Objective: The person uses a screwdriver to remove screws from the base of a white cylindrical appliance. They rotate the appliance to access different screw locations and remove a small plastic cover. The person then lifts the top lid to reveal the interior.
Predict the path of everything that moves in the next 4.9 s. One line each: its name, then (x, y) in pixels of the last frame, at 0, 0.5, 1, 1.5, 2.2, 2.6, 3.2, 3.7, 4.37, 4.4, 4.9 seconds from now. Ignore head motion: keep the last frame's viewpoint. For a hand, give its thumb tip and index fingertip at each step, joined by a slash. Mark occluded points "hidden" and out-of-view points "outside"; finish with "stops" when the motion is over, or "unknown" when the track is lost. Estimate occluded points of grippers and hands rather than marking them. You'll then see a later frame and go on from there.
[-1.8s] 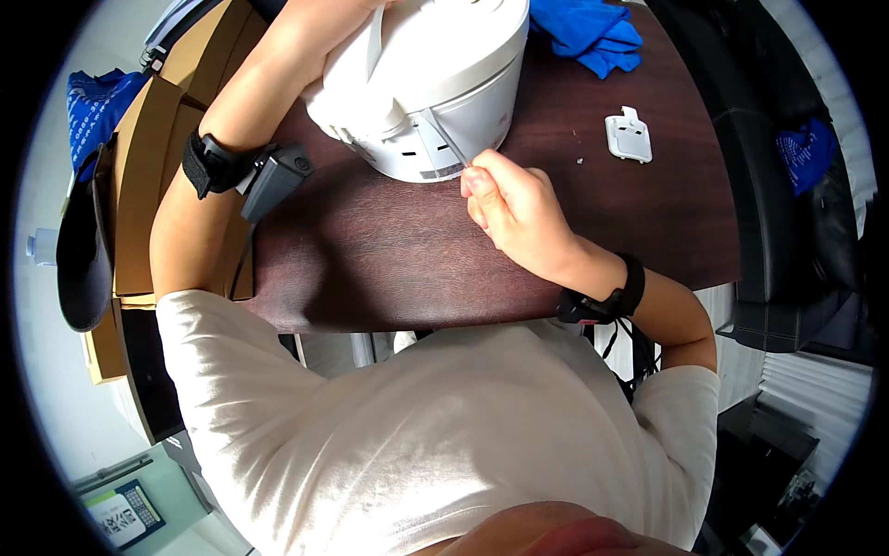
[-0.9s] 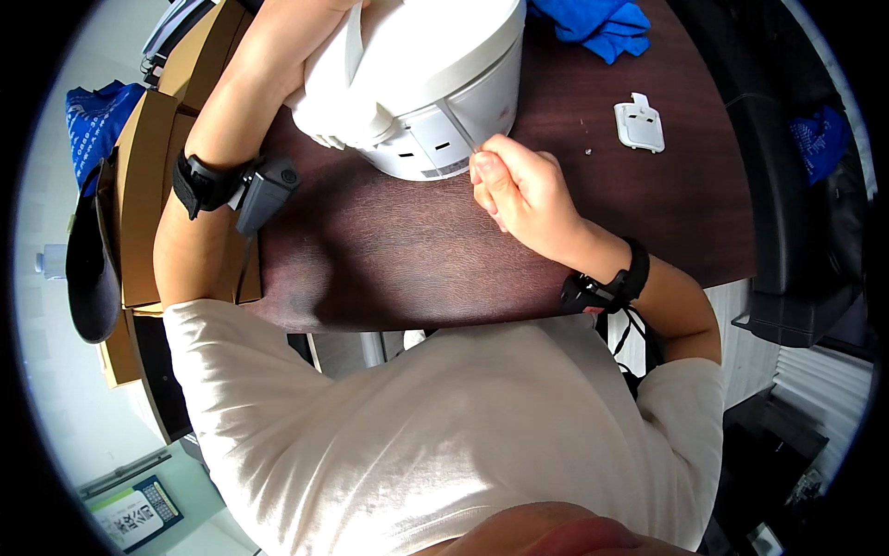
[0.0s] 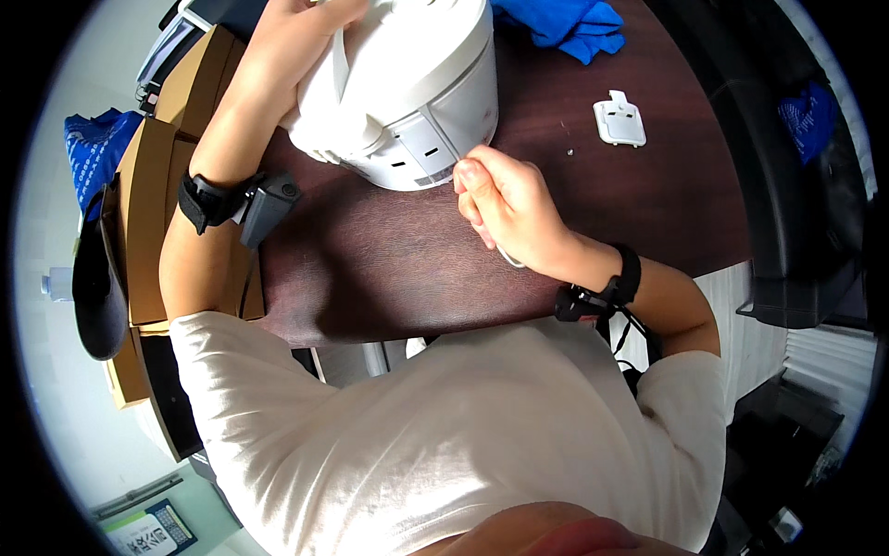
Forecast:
white rice cooker: (399, 83) (403, 82) (400, 81) (410, 82) (407, 84) (411, 82) (419, 82) (423, 81) (412, 83) (413, 82) (419, 89)
white-handled screwdriver: (471, 177) (484, 170) (497, 150) (484, 145) (488, 150) (480, 157) (490, 164) (493, 161) stops
left hand: (366, 2)/outside (364, 3)/outside outside (357, 9)/outside (343, 6)/outside (357, 13)/outside (349, 8)/outside (371, 13)/outside (355, 15)/outside (359, 18)/outside (359, 41)/(336, 5)
right hand: (462, 164)/(461, 191) (476, 153)/(480, 190) (487, 134)/(495, 168) (466, 145)/(474, 164) (473, 129)/(487, 173) (468, 156)/(485, 171) (474, 160)/(492, 175) (480, 158)/(500, 175) (484, 153)/(497, 178) (485, 152)/(498, 178) (483, 150)/(500, 187)

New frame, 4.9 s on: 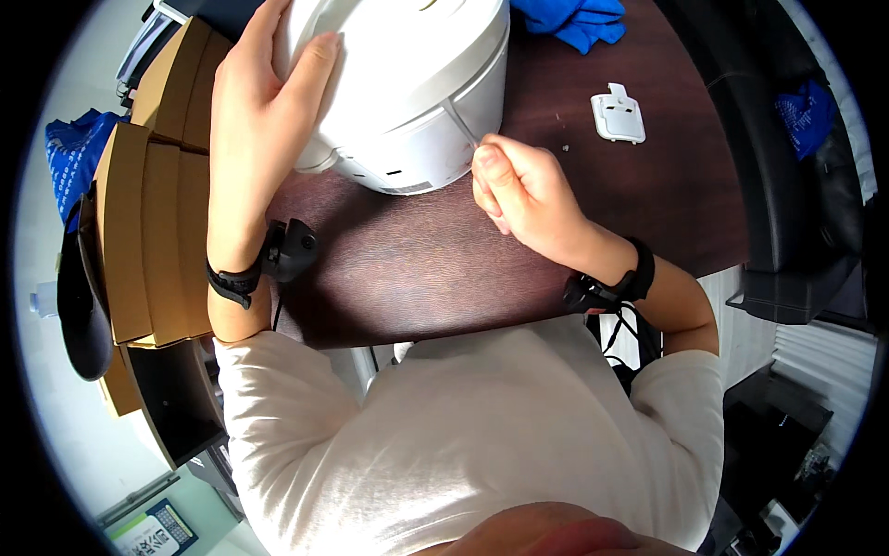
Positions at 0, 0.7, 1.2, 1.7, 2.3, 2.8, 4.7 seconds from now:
white rice cooker: (400, 83) (402, 82) (398, 73) (392, 66) (404, 68) stops
white-handled screwdriver: (489, 158) (516, 168) (518, 136) (505, 148) (496, 148) (504, 143) (509, 142)
right hand: (472, 151)/(489, 190) (501, 148)/(532, 203) (503, 128)/(530, 157) (502, 132)/(512, 180) (488, 134)/(493, 183) (495, 130)/(502, 173) (494, 133)/(507, 174)

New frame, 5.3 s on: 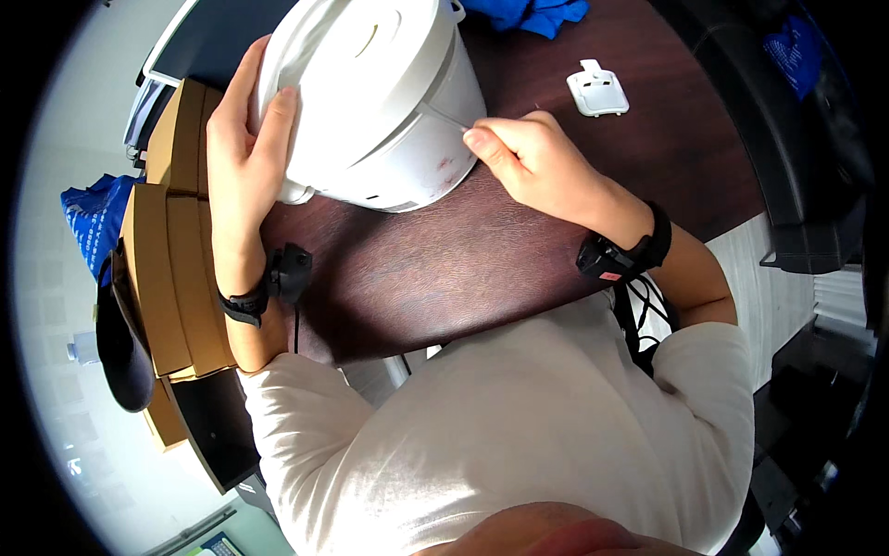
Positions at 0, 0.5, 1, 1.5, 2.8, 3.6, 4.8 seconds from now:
white rice cooker: (375, 100) (370, 105) (378, 101) (370, 108) (358, 107) (367, 106) (369, 103)
white-handled screwdriver: (481, 140) (466, 157) (456, 165) (458, 182) (455, 178) (487, 183) (497, 165)
left hand: (286, 86)/(270, 42) (281, 89)/(269, 49) (393, 186)/(375, 58) (360, 146)/(375, 63) (341, 142)/(337, 68) (362, 141)/(354, 77) (286, 66)/(267, 34)
right hand: (459, 134)/(482, 160) (447, 150)/(492, 184) (441, 155)/(470, 195) (435, 169)/(467, 223) (416, 158)/(479, 213) (437, 163)/(511, 208) (457, 119)/(508, 180)

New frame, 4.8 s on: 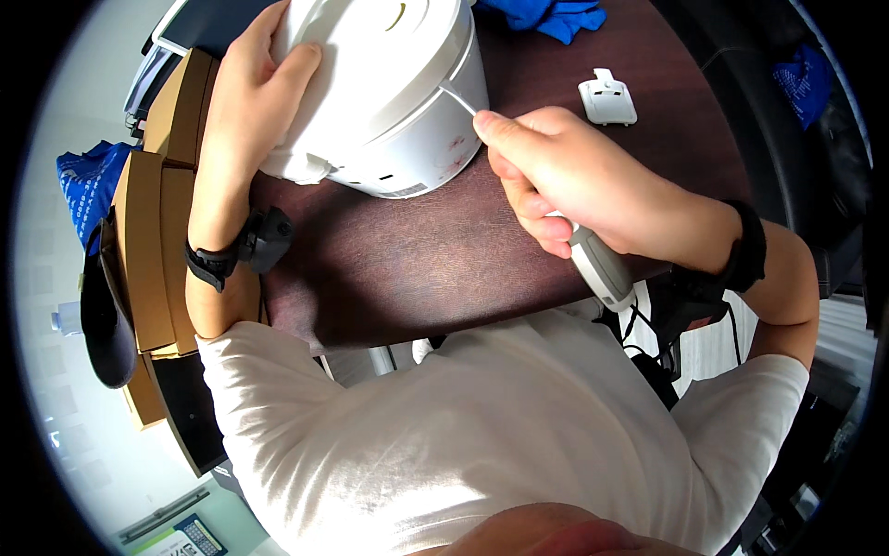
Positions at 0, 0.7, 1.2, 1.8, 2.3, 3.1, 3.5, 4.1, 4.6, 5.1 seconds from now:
white-handled screwdriver: (514, 161) (543, 105) (524, 88) (517, 100) (517, 100) (530, 107) (536, 103) (532, 110) (523, 105) (536, 82)
left hand: (307, 39)/(290, 7) (293, 48)/(283, 2) (298, 50)/(291, 7) (303, 56)/(307, 11) (299, 59)/(305, 11) (302, 62)/(304, 15) (303, 62)/(302, 14) (304, 62)/(302, 16) (302, 64)/(298, 16) (293, 60)/(286, 13)
right hand: (479, 112)/(524, 177) (505, 69)/(555, 136) (496, 66)/(548, 114) (490, 81)/(542, 133) (492, 82)/(545, 129) (510, 82)/(557, 129) (516, 74)/(566, 123) (508, 85)/(559, 135) (501, 71)/(545, 125) (498, 48)/(551, 109)

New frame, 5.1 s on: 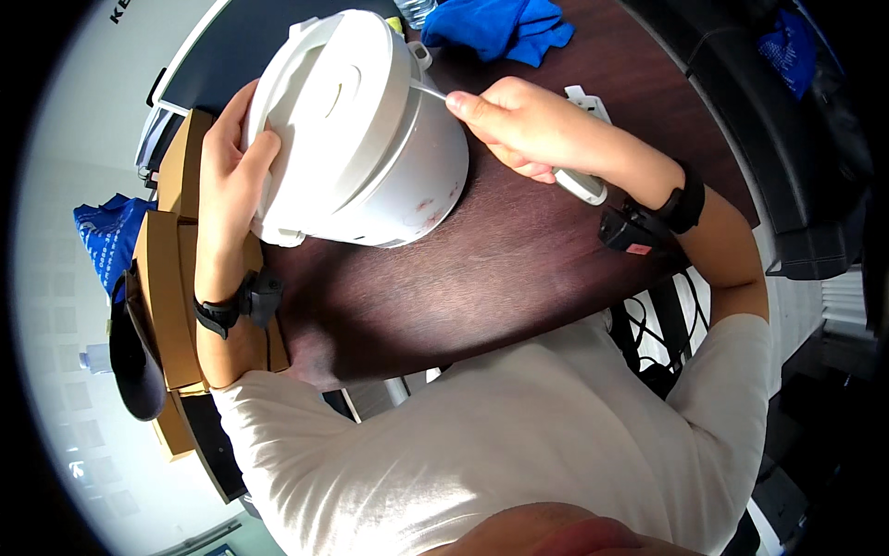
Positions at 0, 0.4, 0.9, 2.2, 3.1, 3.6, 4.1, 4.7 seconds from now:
white rice cooker: (354, 132) (354, 136) (352, 139) (359, 144) (354, 144) (350, 146) (350, 155) (352, 156)
white-handled screwdriver: (489, 122) (478, 149) (480, 161) (512, 131) (475, 162) (469, 164) (464, 177) (452, 188)
right hand: (447, 96)/(508, 146) (449, 128)/(503, 182) (450, 133)/(505, 186) (463, 117)/(540, 149) (439, 142)/(499, 182) (436, 149)/(491, 195) (430, 165)/(487, 200) (419, 176)/(459, 209)

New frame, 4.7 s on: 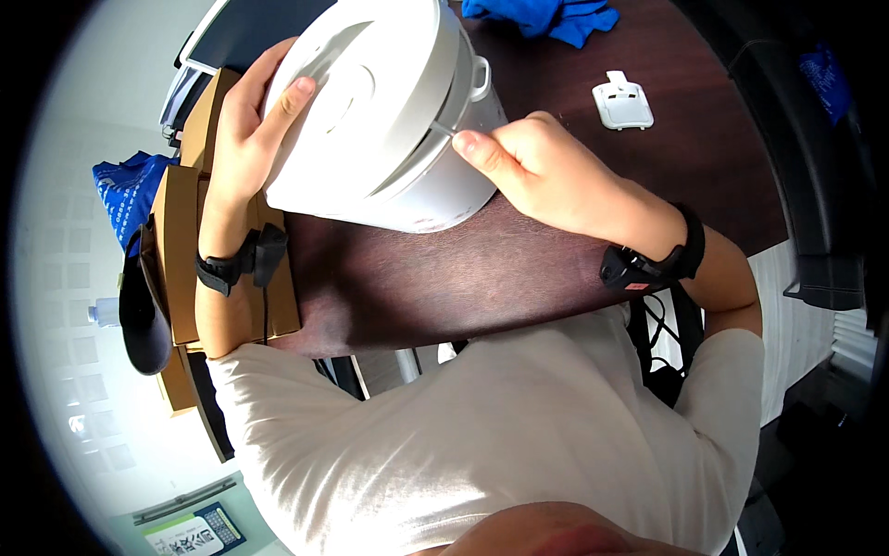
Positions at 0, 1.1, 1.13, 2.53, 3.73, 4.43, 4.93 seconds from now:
white-handled screwdriver: (486, 154) (502, 161) (503, 162) (544, 128) (522, 148) (507, 164) (522, 160)
left hand: (314, 79)/(306, 45) (311, 98)/(316, 50) (311, 97)/(314, 50) (323, 90)/(312, 49) (363, 18)/(345, 34) (405, 21)/(353, 51) (401, 16)/(350, 53)
right hand: (453, 138)/(491, 178) (469, 145)/(516, 186) (472, 145)/(518, 186) (503, 110)/(579, 151) (486, 124)/(537, 179) (468, 148)/(528, 185) (488, 141)/(544, 193)

